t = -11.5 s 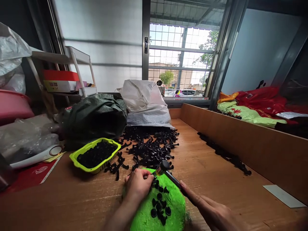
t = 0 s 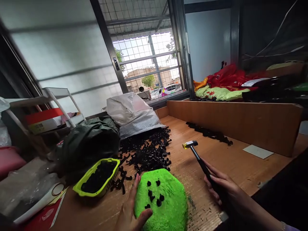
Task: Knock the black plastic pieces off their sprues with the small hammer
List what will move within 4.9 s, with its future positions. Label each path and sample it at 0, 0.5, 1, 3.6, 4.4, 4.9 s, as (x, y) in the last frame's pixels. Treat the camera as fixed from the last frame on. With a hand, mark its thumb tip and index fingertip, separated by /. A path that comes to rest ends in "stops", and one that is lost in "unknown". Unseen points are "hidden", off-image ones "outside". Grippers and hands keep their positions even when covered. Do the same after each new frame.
black plastic sprue with knobs: hidden hidden hidden (97, 204) outside (138, 186)

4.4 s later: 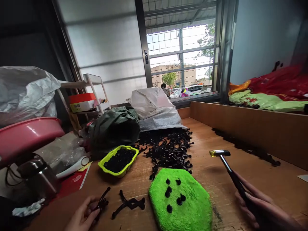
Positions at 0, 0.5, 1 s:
black plastic sprue with knobs: (102, 202) (158, 179) (162, 178)
left hand: (103, 207)/(101, 202) (161, 176)/(158, 174) (163, 176)/(161, 174)

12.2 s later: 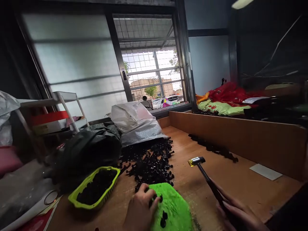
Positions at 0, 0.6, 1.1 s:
handful of black plastic pieces: hidden (157, 201) (153, 209)
left hand: (154, 195)/(155, 199) (170, 215)/(170, 198) (130, 183)/(137, 176)

